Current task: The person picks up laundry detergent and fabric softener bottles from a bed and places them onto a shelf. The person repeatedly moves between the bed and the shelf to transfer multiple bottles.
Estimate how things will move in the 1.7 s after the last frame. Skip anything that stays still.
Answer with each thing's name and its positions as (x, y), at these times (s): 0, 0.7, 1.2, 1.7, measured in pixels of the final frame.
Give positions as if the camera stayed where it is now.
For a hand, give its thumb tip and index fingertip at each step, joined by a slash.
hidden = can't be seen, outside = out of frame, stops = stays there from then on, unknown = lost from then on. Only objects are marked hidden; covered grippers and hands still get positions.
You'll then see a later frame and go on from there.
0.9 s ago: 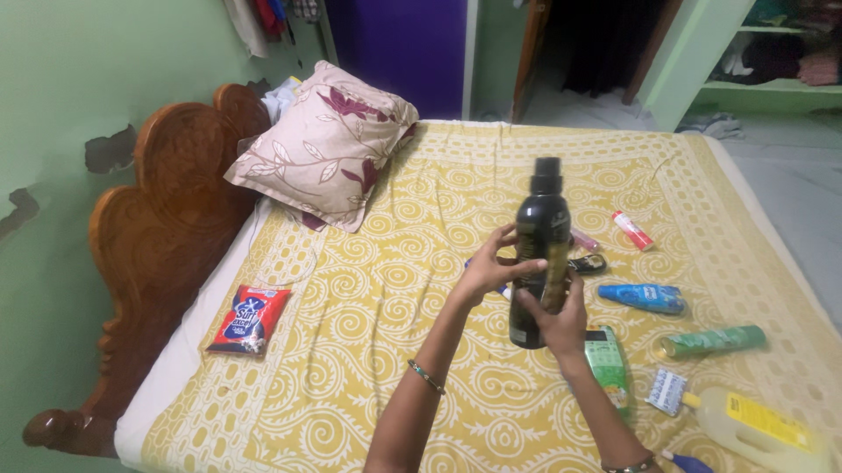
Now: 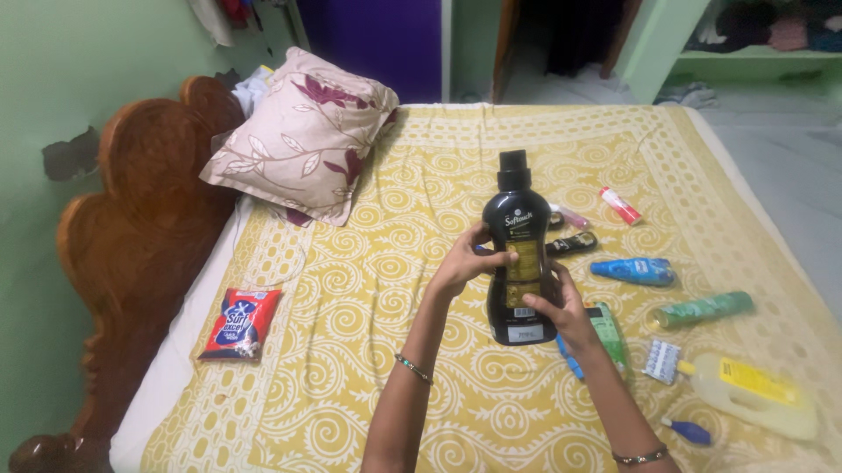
black fabric softener bottle: (518, 252) (562, 276) (727, 370) outside
left hand: (514, 258)/(507, 227) (561, 297)/(558, 244) (729, 400)/(719, 319) outside
right hand: (529, 300)/(540, 260) (559, 328)/(585, 292) (710, 432)/(748, 389) outside

